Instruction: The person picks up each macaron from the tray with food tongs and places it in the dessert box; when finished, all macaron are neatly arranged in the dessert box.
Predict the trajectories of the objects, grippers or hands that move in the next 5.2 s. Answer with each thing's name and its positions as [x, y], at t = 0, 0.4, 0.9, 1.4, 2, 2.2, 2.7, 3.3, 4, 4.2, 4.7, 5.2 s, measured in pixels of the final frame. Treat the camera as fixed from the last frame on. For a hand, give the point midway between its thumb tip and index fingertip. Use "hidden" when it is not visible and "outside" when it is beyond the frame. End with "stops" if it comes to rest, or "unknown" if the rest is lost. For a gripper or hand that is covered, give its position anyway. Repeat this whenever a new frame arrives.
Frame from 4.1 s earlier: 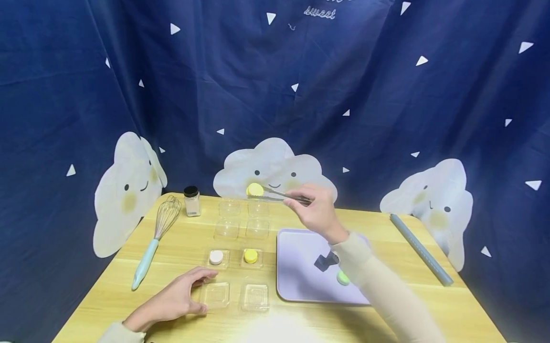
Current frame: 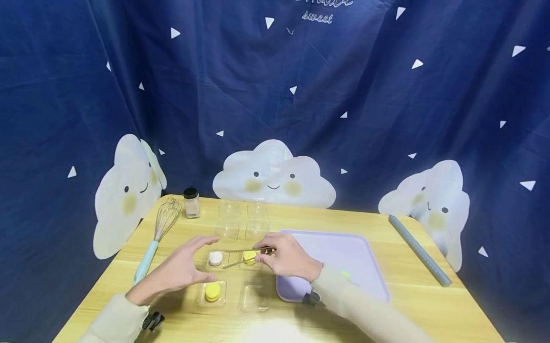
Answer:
metal food tongs: [247, 254] [271, 238] [307, 230] [346, 236] [364, 261] [364, 266] [364, 275] [365, 278] [365, 267] [367, 261] [366, 241] [354, 222]
green macaron: [345, 275] [345, 275] [345, 275] [345, 275] [345, 275] [345, 275] [345, 275] [343, 277] [343, 262] [345, 254] [341, 233] [330, 213]
left hand: [217, 259] [240, 253] [250, 259] [255, 276] [248, 286] [248, 287] [248, 292] stops
right hand: [252, 257] [275, 240] [311, 234] [349, 239] [368, 264] [368, 271] [369, 280] [368, 283] [369, 272] [372, 265] [369, 244] [358, 225]

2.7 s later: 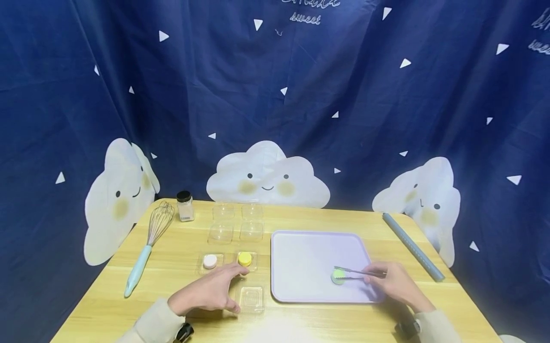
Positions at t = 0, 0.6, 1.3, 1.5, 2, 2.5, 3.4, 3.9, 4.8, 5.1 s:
metal food tongs: [358, 273] [359, 277] [359, 265] [361, 259] [359, 239] [347, 220] [303, 214] [281, 235] [269, 276] [268, 279]
green macaron: [338, 276] [337, 276] [336, 261] [338, 253] [334, 231] [322, 212] [278, 210] [255, 236] [245, 285] [247, 289]
right hand: [363, 278] [362, 281] [363, 270] [366, 264] [362, 242] [350, 223] [307, 218] [284, 238] [271, 278] [271, 280]

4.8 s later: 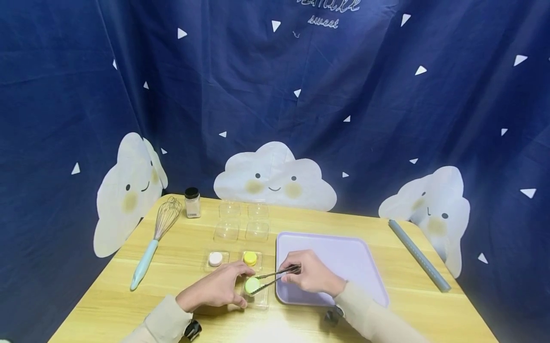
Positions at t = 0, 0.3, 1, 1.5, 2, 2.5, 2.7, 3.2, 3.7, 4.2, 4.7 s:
metal food tongs: [276, 277] [275, 280] [274, 282] [274, 282] [281, 270] [304, 239] [315, 230] [345, 213] [370, 207] [386, 213] [399, 230]
right hand: [278, 279] [278, 282] [279, 283] [278, 282] [285, 272] [306, 242] [318, 233] [349, 218] [376, 212] [392, 218] [407, 233]

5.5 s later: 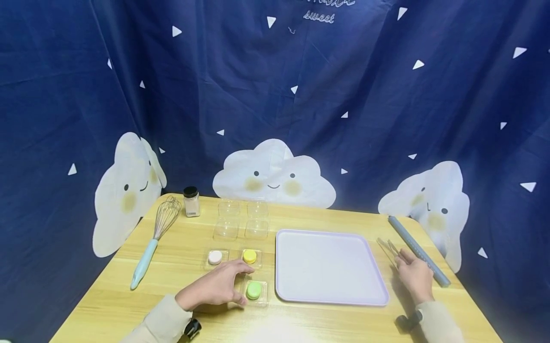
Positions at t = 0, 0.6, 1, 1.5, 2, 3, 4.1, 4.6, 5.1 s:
left hand: [249, 290] [250, 290] [250, 290] [250, 289] [249, 287] [213, 200] [219, 189] [220, 199] [221, 202]
right hand: [400, 254] [398, 255] [399, 255] [399, 255] [401, 252] [356, 193] [246, 180] [236, 199] [236, 202]

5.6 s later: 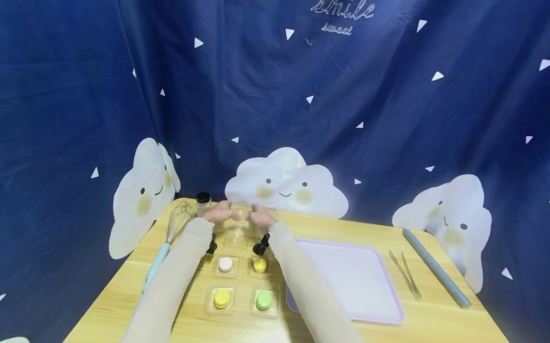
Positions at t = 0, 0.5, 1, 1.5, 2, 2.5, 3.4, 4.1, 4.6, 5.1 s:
clear plastic dessert box lid: [241, 215] [242, 211] [252, 197] [262, 206] [265, 208] [250, 194] [236, 221] [228, 250] [225, 258] [225, 260]
left hand: [235, 210] [234, 208] [239, 195] [252, 203] [252, 203] [244, 191] [233, 220] [222, 251] [220, 258] [221, 263]
right hand: [247, 211] [246, 209] [260, 186] [261, 199] [261, 205] [260, 193] [238, 221] [230, 251] [228, 261] [230, 264]

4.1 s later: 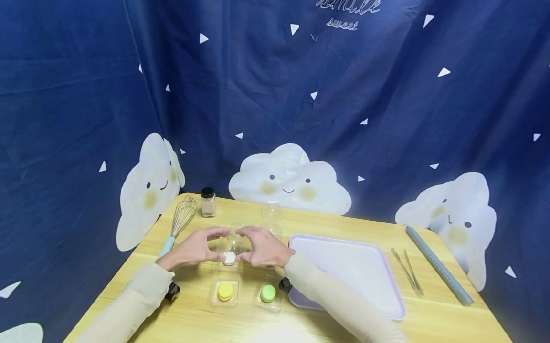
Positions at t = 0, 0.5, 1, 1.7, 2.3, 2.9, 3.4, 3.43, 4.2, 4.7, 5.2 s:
clear plastic dessert box lid: [232, 245] [229, 253] [229, 254] stops
left hand: [226, 246] [224, 253] [225, 257] [225, 259] [225, 256] [228, 222] [246, 194] [247, 192] [267, 184] [270, 204] [271, 211]
right hand: [234, 246] [231, 255] [233, 258] [234, 261] [234, 259] [233, 228] [249, 196] [251, 194] [289, 182] [286, 201] [279, 211]

